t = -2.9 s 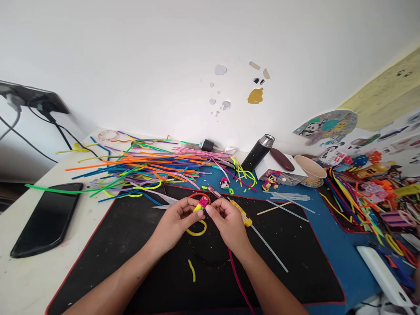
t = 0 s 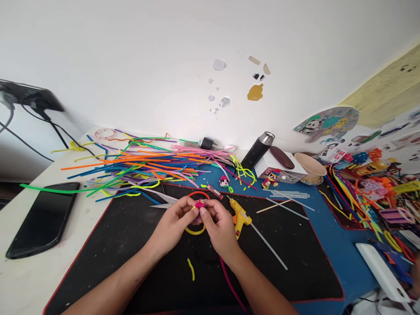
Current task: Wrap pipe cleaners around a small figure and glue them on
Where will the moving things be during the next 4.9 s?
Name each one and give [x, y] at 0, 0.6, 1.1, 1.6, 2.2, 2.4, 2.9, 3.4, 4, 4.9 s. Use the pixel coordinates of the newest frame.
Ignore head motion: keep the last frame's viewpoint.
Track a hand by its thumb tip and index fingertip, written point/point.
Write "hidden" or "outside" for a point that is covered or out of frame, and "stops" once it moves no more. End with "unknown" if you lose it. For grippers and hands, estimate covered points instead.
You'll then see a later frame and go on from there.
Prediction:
small multicolored pipe cleaner figure: [198, 207] [199, 208] [199, 209] [199, 209] [198, 211] [198, 212] [198, 213] [198, 214] [198, 214] [188, 202]
magenta pipe cleaner: [222, 265] [222, 266] [223, 266] [223, 266] [223, 265] [222, 265] [222, 264] [222, 264] [222, 265] [216, 254]
left hand: [202, 208]/[198, 213] [201, 208]/[198, 214] [201, 209]/[197, 215] [201, 209]/[196, 215] [201, 210]/[197, 214] [201, 209]/[198, 213] [200, 211]/[198, 215] [202, 213]/[199, 216] [201, 212]/[199, 218] [190, 200]/[191, 204]
right hand: [201, 208]/[199, 206] [200, 211]/[199, 208] [201, 211]/[200, 209] [201, 212]/[200, 209] [202, 212]/[200, 209] [202, 212]/[200, 208] [201, 213]/[199, 208] [202, 214]/[201, 209] [202, 214]/[200, 210] [191, 201]/[191, 198]

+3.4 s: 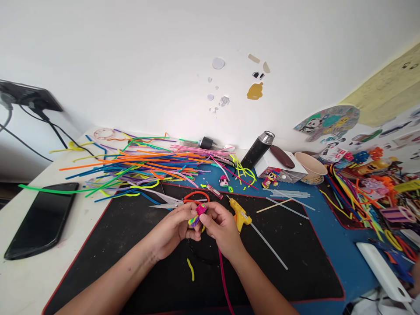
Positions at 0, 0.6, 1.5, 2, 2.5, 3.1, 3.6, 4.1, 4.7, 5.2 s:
small multicolored pipe cleaner figure: [198, 214] [198, 215] [187, 203] [187, 202] [188, 203] [191, 202] [197, 199] stops
magenta pipe cleaner: [221, 265] [221, 265] [216, 255] [214, 254] [214, 254] [216, 253] stops
left hand: [201, 213]/[199, 216] [200, 213]/[198, 218] [189, 200]/[190, 204] [190, 199]/[190, 209] [190, 201]/[191, 212] [183, 187]/[195, 202] [195, 208]/[193, 198] [196, 208]/[195, 193] [196, 209]/[196, 196] [199, 211]/[196, 196]
right hand: [201, 214]/[200, 210] [201, 214]/[200, 210] [190, 201]/[190, 198] [190, 201]/[191, 199] [191, 202]/[191, 200] [195, 201]/[194, 199] [202, 197]/[203, 198] stops

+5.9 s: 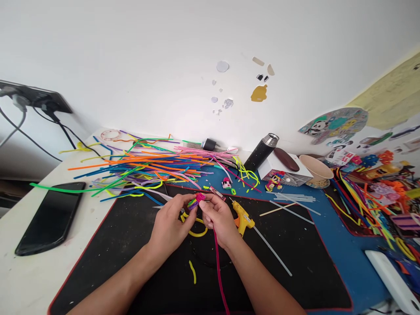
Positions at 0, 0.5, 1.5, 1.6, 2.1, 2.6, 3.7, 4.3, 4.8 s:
left hand: [194, 207]/[196, 199] [192, 202]/[192, 196] [198, 201]/[197, 199] [197, 201]/[197, 201] [197, 203]/[198, 203] [199, 205]/[200, 198] [200, 208]/[194, 208] stops
right hand: [200, 200]/[200, 201] [199, 202]/[200, 209] [199, 201]/[200, 209] [199, 202]/[200, 208] [201, 202]/[201, 203] [202, 203]/[200, 202] [202, 203]/[202, 207] [204, 204]/[205, 211] [205, 205]/[206, 211]

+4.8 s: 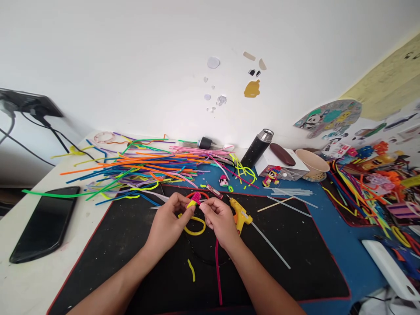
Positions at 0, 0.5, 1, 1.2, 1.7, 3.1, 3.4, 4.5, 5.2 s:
small multicolored pipe cleaner figure: [194, 200] [195, 200] [197, 202] [198, 203] [200, 205] stops
left hand: [195, 206]/[189, 207] [198, 205]/[189, 207] [198, 206]/[191, 208] [197, 207]/[194, 210] [199, 206]/[200, 212] [201, 207]/[197, 216] [201, 208]/[197, 215] [199, 204]/[199, 215] [205, 216]/[200, 217]

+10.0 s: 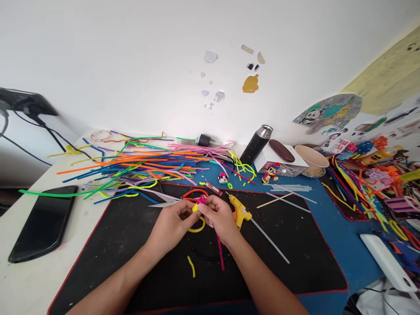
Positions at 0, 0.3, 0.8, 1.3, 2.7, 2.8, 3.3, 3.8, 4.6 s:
magenta pipe cleaner: [219, 239] [218, 239] [219, 242] [219, 242] [220, 239] [221, 239] [218, 240] [222, 246] [225, 247]

